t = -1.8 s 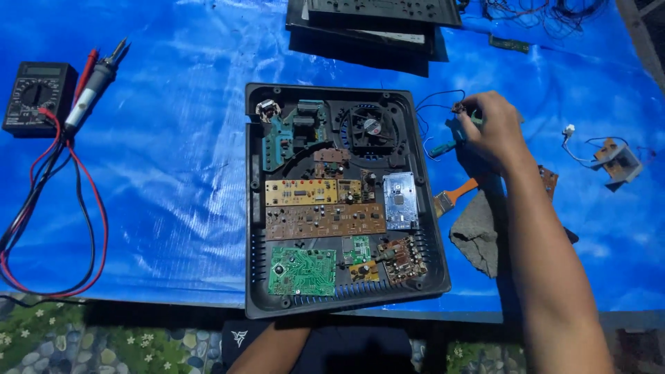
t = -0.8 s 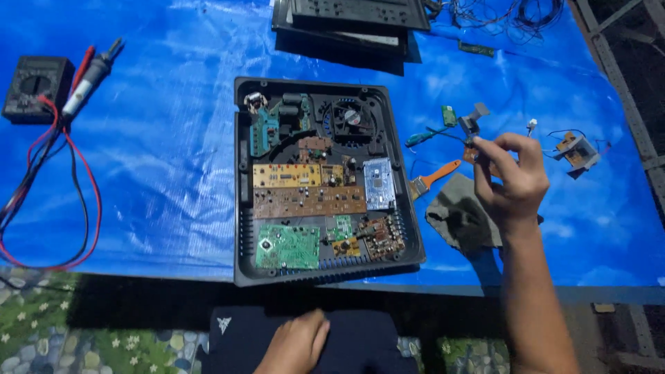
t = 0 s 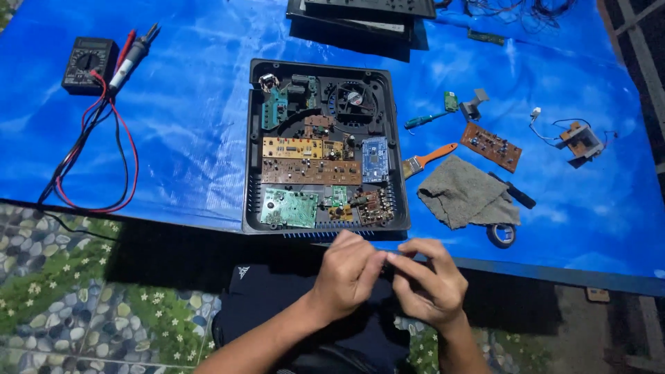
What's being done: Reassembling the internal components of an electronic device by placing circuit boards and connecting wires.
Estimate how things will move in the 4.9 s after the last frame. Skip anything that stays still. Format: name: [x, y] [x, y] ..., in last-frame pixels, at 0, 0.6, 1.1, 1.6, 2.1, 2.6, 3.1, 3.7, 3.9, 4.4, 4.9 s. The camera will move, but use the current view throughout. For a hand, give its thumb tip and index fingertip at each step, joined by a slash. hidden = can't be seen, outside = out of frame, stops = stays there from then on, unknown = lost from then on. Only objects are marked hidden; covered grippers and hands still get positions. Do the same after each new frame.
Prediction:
small circuit board with red knob and black wires: [389, 266] [395, 239] [405, 201] [399, 197] [395, 199] [392, 199] [381, 198] [378, 197] [379, 198] [392, 200] [383, 197]
left hand: [383, 254]/[375, 269] [383, 262]/[371, 281] [391, 228]/[381, 250] [383, 211]/[395, 207] [367, 185]/[357, 209] [358, 192]/[355, 218] [360, 191]/[363, 208] [355, 188]/[365, 200] [359, 198]/[371, 205] [370, 221]/[380, 217] [362, 214]/[375, 210]
right hand: [395, 269]/[392, 256] [397, 245]/[397, 237] [406, 208]/[413, 203] [402, 202]/[409, 199] [401, 196]/[401, 193] [397, 194]/[395, 194] [384, 197]/[387, 190] [383, 204]/[383, 199] [385, 200]/[388, 195] [399, 198]/[402, 196] [397, 198]/[398, 194]

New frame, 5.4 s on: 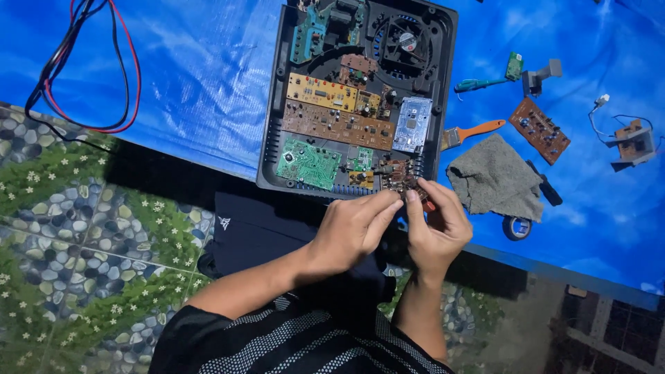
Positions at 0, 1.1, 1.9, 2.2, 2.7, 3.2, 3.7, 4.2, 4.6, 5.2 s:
small circuit board with red knob and black wires: [415, 192] [408, 201] [457, 168] [432, 161] [401, 109] outside outside outside outside outside
left hand: [393, 205]/[409, 207] [374, 180]/[384, 190] [363, 191]/[364, 209] [339, 177]/[345, 197] [293, 143]/[300, 155] [259, 65]/[265, 69] outside outside outside outside
right hand: [410, 191]/[422, 181] [415, 213]/[418, 199] [467, 169]/[465, 157] [442, 159]/[446, 146] [404, 108]/[407, 94] outside outside outside outside outside

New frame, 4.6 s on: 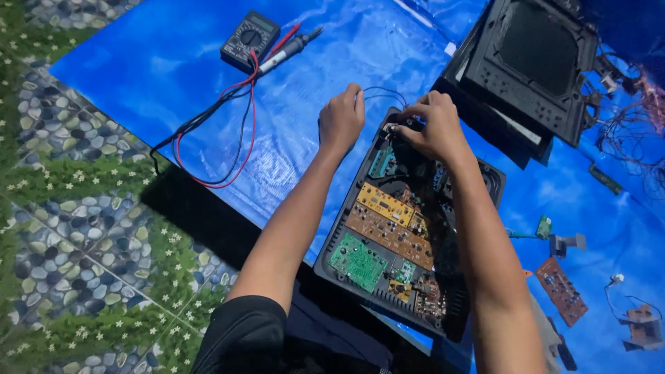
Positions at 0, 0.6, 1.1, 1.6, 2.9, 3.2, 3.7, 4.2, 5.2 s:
small circuit board with red knob and black wires: [409, 112] [408, 105] [410, 104] [416, 103] [404, 119] [399, 122] [397, 128] [396, 125] [397, 134]
small round wire coil: [391, 130] [397, 123] [451, 90] hidden hidden hidden [426, 98] stops
left hand: [357, 90]/[359, 95] [357, 84]/[360, 91] [357, 81]/[360, 87] [358, 80]/[363, 85] [381, 90]/[375, 110] [375, 87]/[367, 108] [376, 93]/[366, 109] [376, 93]/[367, 110] [388, 98]/[386, 114]
right hand: [402, 124]/[402, 116] [406, 133]/[409, 128] [460, 96]/[467, 95] [423, 113]/[422, 99] [421, 123]/[417, 121] [413, 130]/[408, 122] [415, 133]/[415, 128] [411, 125]/[413, 119] [405, 136]/[408, 130]

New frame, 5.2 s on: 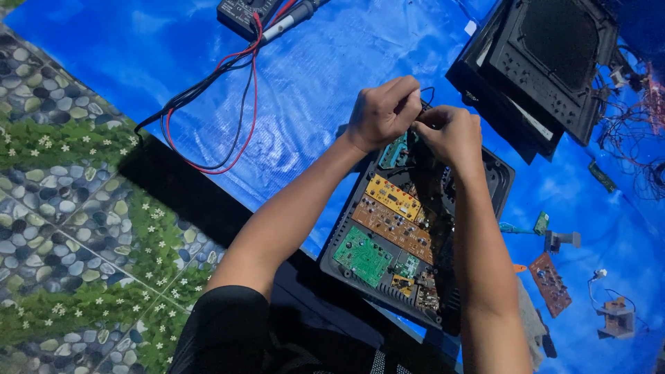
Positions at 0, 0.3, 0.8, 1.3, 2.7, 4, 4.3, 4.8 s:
small circuit board with red knob and black wires: [416, 126] hidden hidden hidden [405, 110] stops
left hand: [420, 88]/[413, 105] [421, 89]/[415, 105] [418, 91]/[415, 106] [429, 99]/[450, 89] [404, 76]/[405, 65] [409, 84]/[413, 73] [408, 85]/[412, 73] [415, 92]/[418, 81]
right hand: [419, 126]/[422, 120] [414, 123]/[422, 119] [405, 119]/[418, 121] [417, 108]/[419, 115] [405, 114]/[410, 116] [414, 112]/[419, 118] stops

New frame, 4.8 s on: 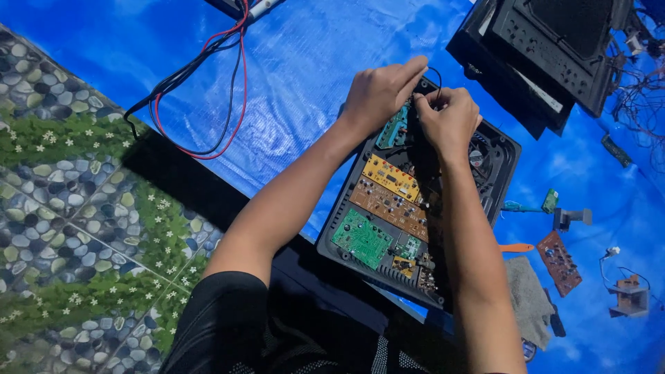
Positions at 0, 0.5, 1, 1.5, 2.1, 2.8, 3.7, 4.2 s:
left hand: [419, 74]/[422, 62] [418, 76]/[421, 69] [418, 77]/[420, 70] [416, 77]/[420, 68] [416, 77]/[423, 65] [421, 88]/[417, 86] [397, 97]/[393, 104] [408, 84]/[378, 107]
right hand: [420, 97]/[426, 107] [418, 94]/[425, 103] [416, 96]/[422, 102] [412, 95]/[418, 100] [424, 104]/[438, 85] [434, 88]/[432, 80] [458, 99]/[452, 93] [463, 107]/[458, 97]

